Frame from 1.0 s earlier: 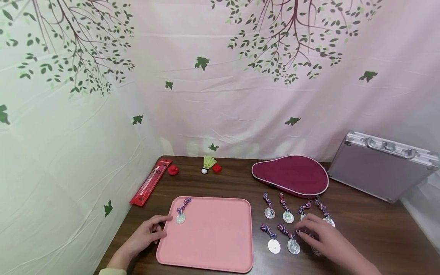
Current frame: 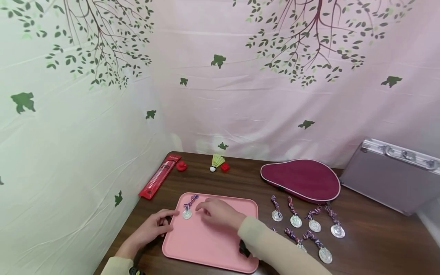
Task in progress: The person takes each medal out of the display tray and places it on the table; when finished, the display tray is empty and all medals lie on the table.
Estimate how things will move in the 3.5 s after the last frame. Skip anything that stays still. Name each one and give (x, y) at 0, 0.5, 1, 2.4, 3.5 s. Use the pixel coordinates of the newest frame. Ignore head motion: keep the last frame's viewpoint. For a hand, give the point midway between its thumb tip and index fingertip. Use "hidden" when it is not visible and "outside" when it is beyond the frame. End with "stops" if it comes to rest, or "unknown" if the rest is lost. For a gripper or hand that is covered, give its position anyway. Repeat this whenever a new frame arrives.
silver medal with striped ribbon: (187, 213) (186, 214) (187, 213) (247, 226) (346, 259)
right hand: (202, 215) (188, 215) (188, 216) (248, 229) (348, 258)

